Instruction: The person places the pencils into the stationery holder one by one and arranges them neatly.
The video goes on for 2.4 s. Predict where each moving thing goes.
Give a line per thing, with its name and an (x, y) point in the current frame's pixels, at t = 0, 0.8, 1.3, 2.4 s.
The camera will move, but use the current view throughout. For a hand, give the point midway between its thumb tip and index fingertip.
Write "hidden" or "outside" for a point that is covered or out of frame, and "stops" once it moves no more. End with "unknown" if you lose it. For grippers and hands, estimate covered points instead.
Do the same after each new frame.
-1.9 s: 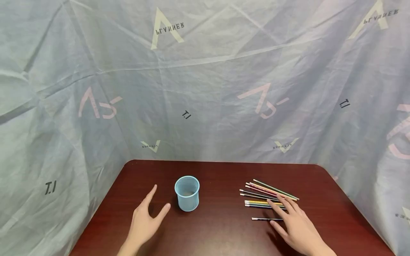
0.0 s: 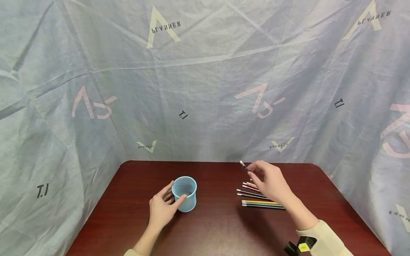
black pencil with white eraser: (252, 176) (226, 162) (201, 159) (178, 177)
right hand: (251, 173) (229, 155) (205, 151) (177, 169)

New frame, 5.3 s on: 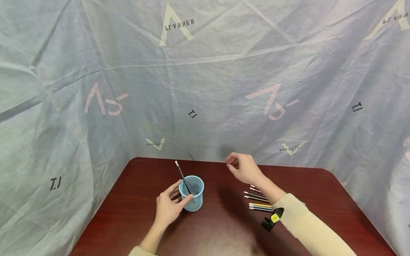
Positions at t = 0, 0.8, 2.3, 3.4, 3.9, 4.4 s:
dark blue pencil with white eraser: (270, 211) (270, 211) (274, 214) (240, 162) (219, 159) (200, 165)
right hand: (228, 164) (261, 192) (272, 213) (243, 161) (222, 157) (203, 162)

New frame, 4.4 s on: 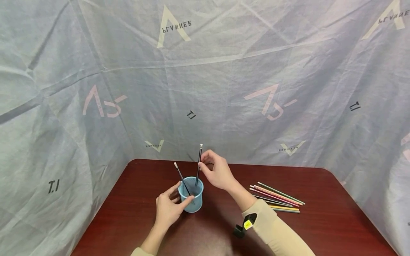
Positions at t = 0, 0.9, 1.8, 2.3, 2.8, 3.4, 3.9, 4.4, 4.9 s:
dark blue pencil with white eraser: (199, 166) (188, 179) (185, 180) stops
right hand: (202, 163) (189, 176) (188, 179) (196, 171) (221, 161) (252, 170) (270, 191) (271, 202) (271, 210)

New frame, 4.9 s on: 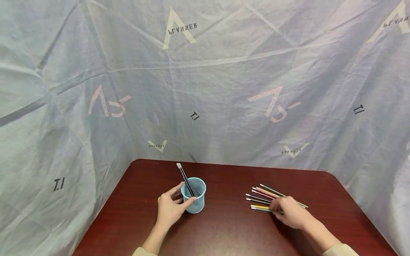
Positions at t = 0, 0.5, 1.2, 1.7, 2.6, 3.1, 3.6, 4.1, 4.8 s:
green pencil with white eraser: (275, 211) (276, 212) (271, 204) (253, 189) (224, 176) (212, 168) (200, 172) (194, 179) (190, 181)
right hand: (273, 212) (272, 214) (268, 202) (252, 187) (223, 173) (213, 166) (202, 169) (196, 178) (193, 180)

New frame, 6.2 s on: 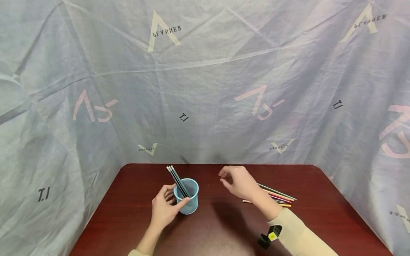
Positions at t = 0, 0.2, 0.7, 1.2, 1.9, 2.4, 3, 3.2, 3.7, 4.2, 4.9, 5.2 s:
yellow pencil with white eraser: (265, 202) (265, 202) (265, 202) (265, 202) (268, 204) (268, 203) (257, 186) (251, 181) (234, 171) (216, 170) (199, 168) (190, 171)
right hand: (222, 179) (231, 180) (248, 187) (257, 194) (261, 205) (261, 203) (251, 184) (245, 178) (228, 167) (210, 163) (198, 161) (191, 165)

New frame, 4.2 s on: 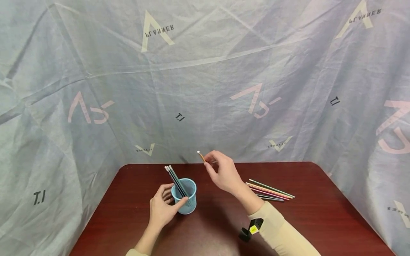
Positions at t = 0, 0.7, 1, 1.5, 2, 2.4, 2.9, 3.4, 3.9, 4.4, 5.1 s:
yellow pencil with white eraser: (209, 169) (193, 168) (186, 171) (183, 178) (182, 181) stops
right hand: (206, 163) (194, 161) (187, 164) (183, 173) (182, 176) (182, 176) (184, 174) (205, 167) (234, 170) (251, 183) (253, 194)

